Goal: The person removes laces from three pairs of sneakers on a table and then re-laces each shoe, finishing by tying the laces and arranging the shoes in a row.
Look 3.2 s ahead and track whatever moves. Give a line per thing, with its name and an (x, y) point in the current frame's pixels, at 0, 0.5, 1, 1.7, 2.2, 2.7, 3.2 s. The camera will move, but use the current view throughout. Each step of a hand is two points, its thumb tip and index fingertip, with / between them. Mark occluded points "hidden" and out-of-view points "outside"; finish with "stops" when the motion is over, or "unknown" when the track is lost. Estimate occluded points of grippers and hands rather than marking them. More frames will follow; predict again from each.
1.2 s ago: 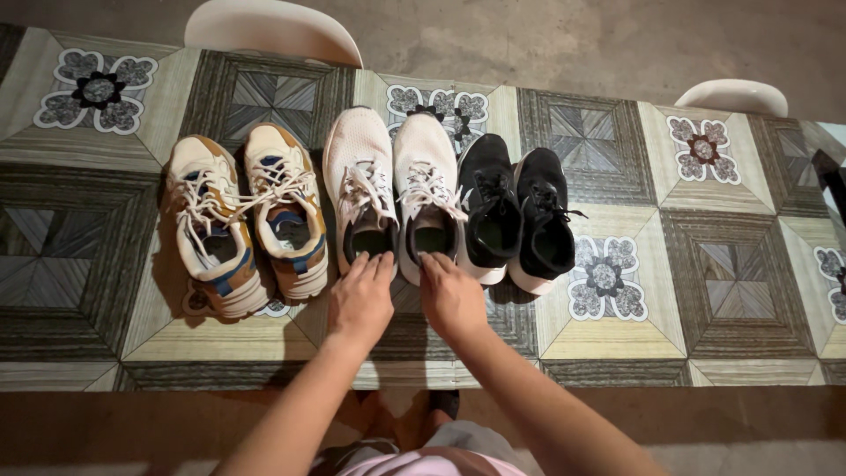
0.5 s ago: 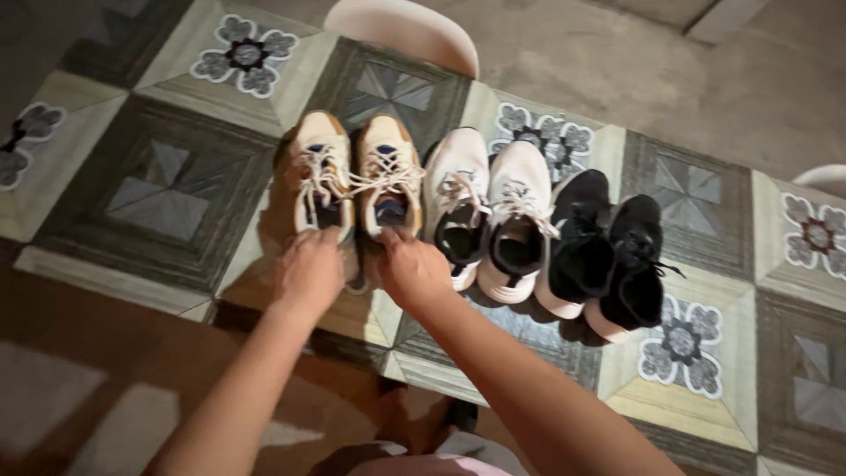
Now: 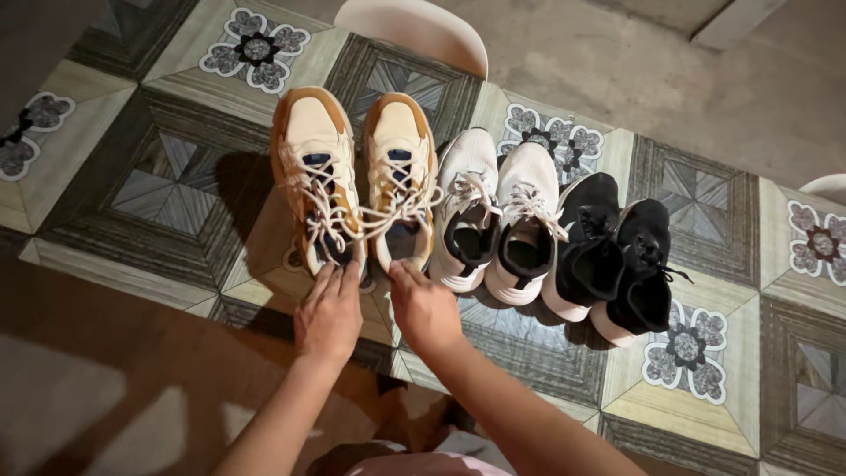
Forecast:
tan and cream sneaker: (319, 182) (320, 183) (324, 183) (344, 179) (351, 166) (354, 188) (354, 188)
tan and cream sneaker: (400, 185) (400, 186) (402, 188) (418, 196) stops
black sneaker with white sole: (637, 271) (637, 271) (637, 271) (647, 268) (638, 277) (652, 287) (652, 287)
left hand: (351, 283)/(352, 265) (349, 286)/(351, 268) (351, 251)/(353, 235) (373, 249)/(387, 234) (365, 232)/(388, 218) (373, 245)/(401, 241) (361, 297)/(409, 295)
right hand: (395, 283)/(394, 265) (392, 289)/(392, 267) (397, 256)/(394, 236) (604, 285)/(618, 281) (596, 291)/(602, 291) (692, 313)/(639, 293) (667, 358)/(601, 331)

